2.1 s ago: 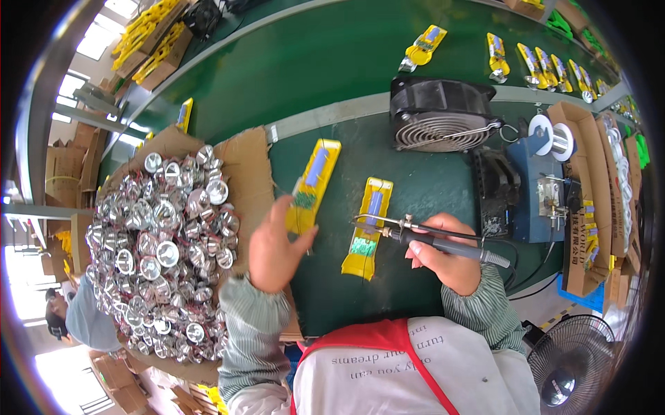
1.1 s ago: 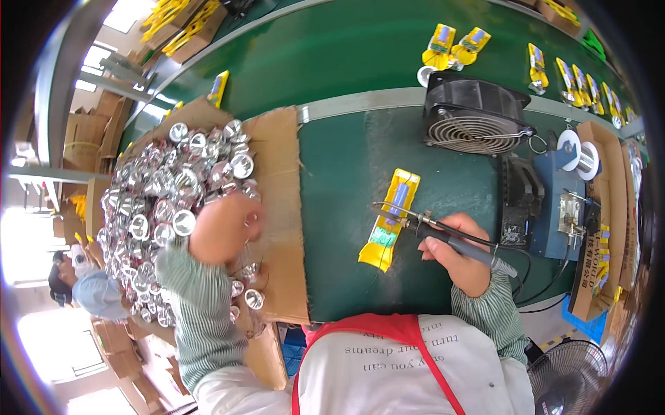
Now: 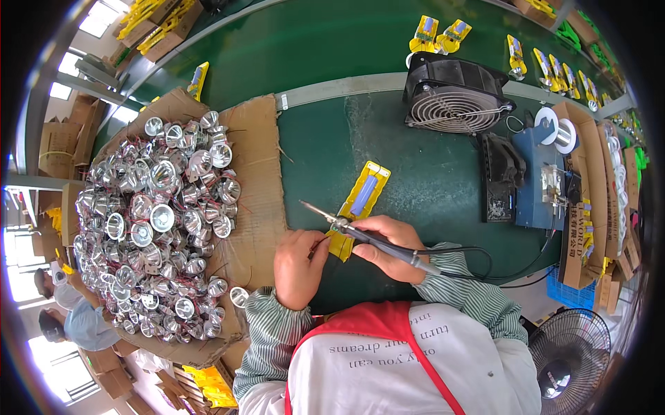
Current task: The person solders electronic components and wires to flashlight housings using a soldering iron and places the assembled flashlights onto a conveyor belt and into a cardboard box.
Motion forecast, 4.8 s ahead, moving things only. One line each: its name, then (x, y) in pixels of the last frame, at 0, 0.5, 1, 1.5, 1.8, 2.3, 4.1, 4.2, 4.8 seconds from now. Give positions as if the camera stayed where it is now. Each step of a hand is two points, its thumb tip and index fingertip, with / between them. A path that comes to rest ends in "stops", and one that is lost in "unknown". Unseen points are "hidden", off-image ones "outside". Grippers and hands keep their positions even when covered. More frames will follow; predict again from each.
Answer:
soldering iron: (376, 242) (431, 253) (422, 248) (432, 248) (430, 248) (421, 246) (462, 212) stops
yellow flashlight housing: (357, 210) (357, 210) (357, 211) (356, 211) (357, 211) (357, 209) (417, 33) stops
yellow flashlight housing: (197, 82) (197, 82) (197, 82) (197, 82) (197, 82) (197, 82) (197, 82) (197, 82) (264, 64)
left hand: (327, 244)/(323, 241) (332, 247)/(328, 245) (330, 248)/(327, 246) (329, 249)/(327, 247) (319, 244)/(317, 240) (332, 239)/(328, 236) (292, 58)/(284, 47) (274, 62)/(265, 52) (270, 92)/(241, 62)
right hand: (356, 255)/(356, 228) (413, 261)/(418, 248) (403, 254)/(405, 244) (414, 253)/(419, 243) (410, 253)/(414, 243) (399, 251)/(402, 240) (448, 214)/(451, 208) (448, 214)/(450, 208) (442, 212)/(446, 206)

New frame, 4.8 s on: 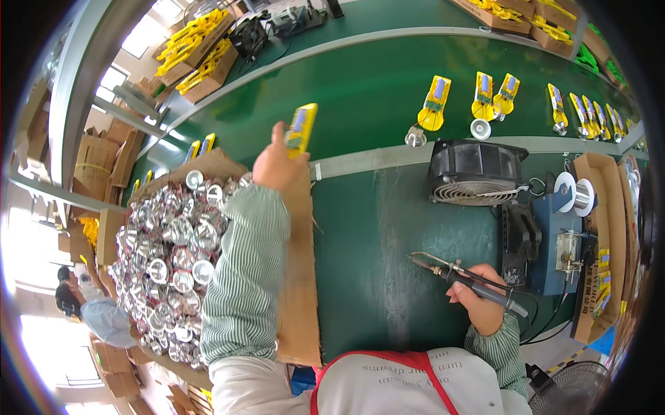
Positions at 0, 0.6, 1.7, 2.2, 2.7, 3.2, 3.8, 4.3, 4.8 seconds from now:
soldering iron: (473, 285) (468, 301) (438, 310) (430, 304) (432, 304) (429, 302) (424, 298) (446, 300) (474, 291)
yellow flashlight housing: (299, 132) (365, 267) (365, 267) (368, 266) (369, 266) (368, 265) (368, 265) (368, 266) (379, 166)
left hand: (305, 158)/(277, 125) (344, 317)/(327, 294) (331, 295)/(331, 291) (349, 296)/(346, 291) (350, 295)/(345, 291) (349, 295)/(345, 291) (349, 296)/(346, 292) (354, 300)/(348, 293) (372, 195)/(362, 179)
right hand: (457, 285)/(462, 278) (458, 303)/(462, 292) (422, 313)/(427, 303) (411, 307)/(414, 299) (412, 307)/(415, 297) (409, 305)/(412, 297) (404, 301)/(407, 293) (427, 304)/(430, 296) (456, 292)/(460, 284)

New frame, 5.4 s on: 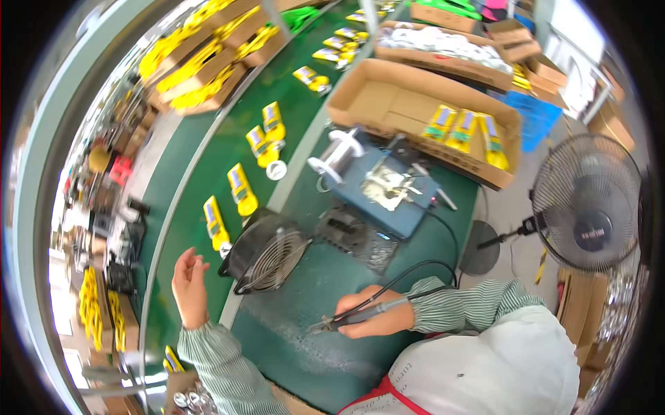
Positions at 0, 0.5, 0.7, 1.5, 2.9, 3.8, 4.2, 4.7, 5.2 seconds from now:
soldering iron: (359, 315) (394, 316) (395, 315) (409, 313) (387, 308) (350, 327) (337, 349) (335, 368) (335, 372)
yellow flashlight housing: (439, 123) (439, 123) (442, 129) (440, 110) (259, 370) (287, 344) (288, 364) stops
yellow flashlight housing: (462, 131) (462, 131) (462, 131) (462, 131) (285, 361) (316, 347) (312, 356) stops
left hand: (199, 262)/(194, 250) (417, 156)/(409, 131) (437, 145)/(428, 115) (445, 137)/(427, 100) (283, 367)/(256, 345) (312, 356)/(280, 350) (243, 396)/(235, 396) (214, 385)/(215, 387) (268, 407)/(263, 406)
right hand: (348, 328)/(346, 318) (386, 333)/(380, 326) (379, 333)/(375, 327) (401, 330)/(395, 329) (379, 326)/(374, 320) (339, 336)/(334, 326) (332, 359)/(320, 344) (338, 376)/(320, 367) (338, 379)/(318, 372)

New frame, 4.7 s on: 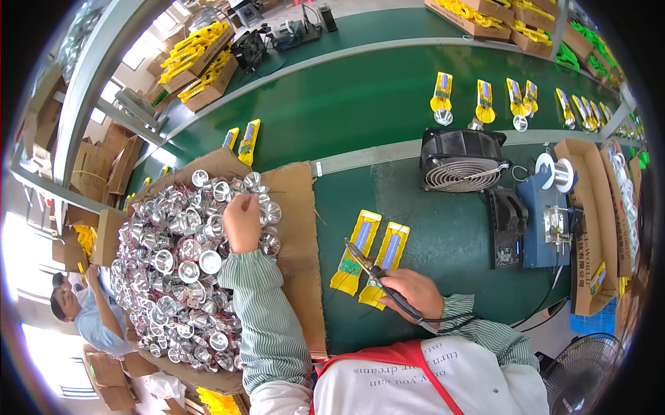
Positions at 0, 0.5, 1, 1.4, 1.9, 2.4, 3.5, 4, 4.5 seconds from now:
soldering iron: (393, 294) (392, 298) (432, 286) (421, 282) (419, 281) (427, 282) (417, 278) stops
left hand: (254, 199)/(252, 202) (295, 267)/(292, 263) (341, 278)/(340, 275) stops
right hand: (384, 302)/(385, 281) (383, 305)/(385, 284) (418, 292)/(419, 281) (399, 287)/(401, 277) (397, 287)/(399, 276) (409, 287)/(411, 276) (396, 281)/(397, 272) stops

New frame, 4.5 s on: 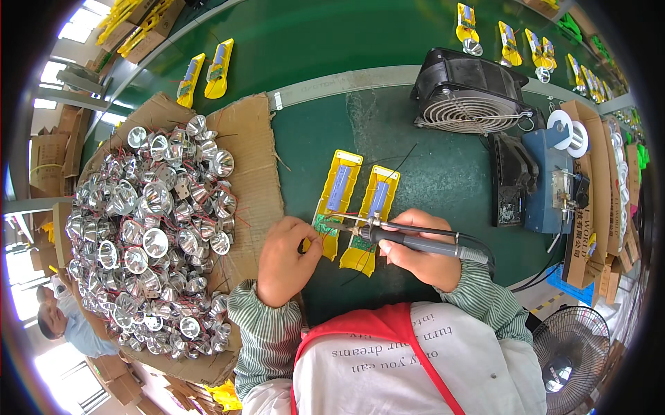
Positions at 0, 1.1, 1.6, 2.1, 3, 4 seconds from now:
soldering iron: (414, 242) (490, 217) (476, 215) (488, 222) (468, 277) (449, 261)
yellow flashlight housing: (337, 202) (370, 74) (458, 31) stops
left hand: (315, 242)/(314, 241) (356, 102)/(346, 80) (228, 108)/(220, 102) (229, 142)/(224, 139) (342, 255)/(336, 252) (350, 258)/(347, 257)
right hand: (386, 248)/(388, 237) (473, 219)/(479, 207) (463, 215)/(467, 202) (472, 225)/(475, 209) (450, 281)/(451, 268) (426, 267)/(427, 255)

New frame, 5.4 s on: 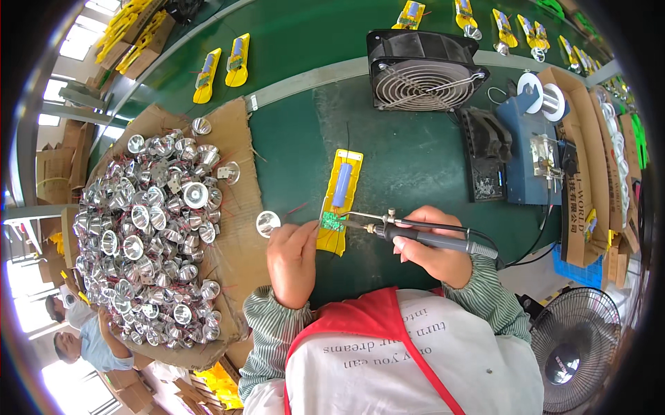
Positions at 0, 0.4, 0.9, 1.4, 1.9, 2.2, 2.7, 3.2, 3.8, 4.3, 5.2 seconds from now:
soldering iron: (424, 238) (414, 235) (412, 234) (432, 233) (448, 218) (449, 207) (451, 201) (464, 213) (442, 246) (422, 241) (426, 240)
yellow flashlight housing: (340, 202) (340, 201) (339, 200) (338, 198) (301, 71) (357, 14) (376, 13) stops
yellow flashlight housing: (237, 60) (237, 60) (237, 60) (237, 60) (237, 60) (237, 60) (254, 51) (339, 180) (339, 200) (344, 200) (345, 199)
silver reflector with wires: hidden hidden hidden hidden hidden (337, 18) (346, 31) stops
left hand: (312, 235)/(312, 227) (323, 234)/(318, 231) (323, 234)/(317, 233) (333, 239)/(319, 235) (296, 123)/(275, 107) (341, 36)/(329, 30) (261, 69)/(241, 42) (332, 230)/(325, 182) (293, 218)/(290, 212) (319, 235)/(316, 232) (322, 235)/(319, 235)
right hand: (402, 243)/(401, 233) (390, 242)/(390, 231) (387, 242)/(389, 230) (411, 236)/(412, 228) (429, 219)/(430, 209) (431, 208)/(434, 199) (432, 202)/(435, 193) (448, 213)/(450, 202) (425, 250)/(426, 238) (399, 246)/(401, 235) (404, 243)/(404, 231)

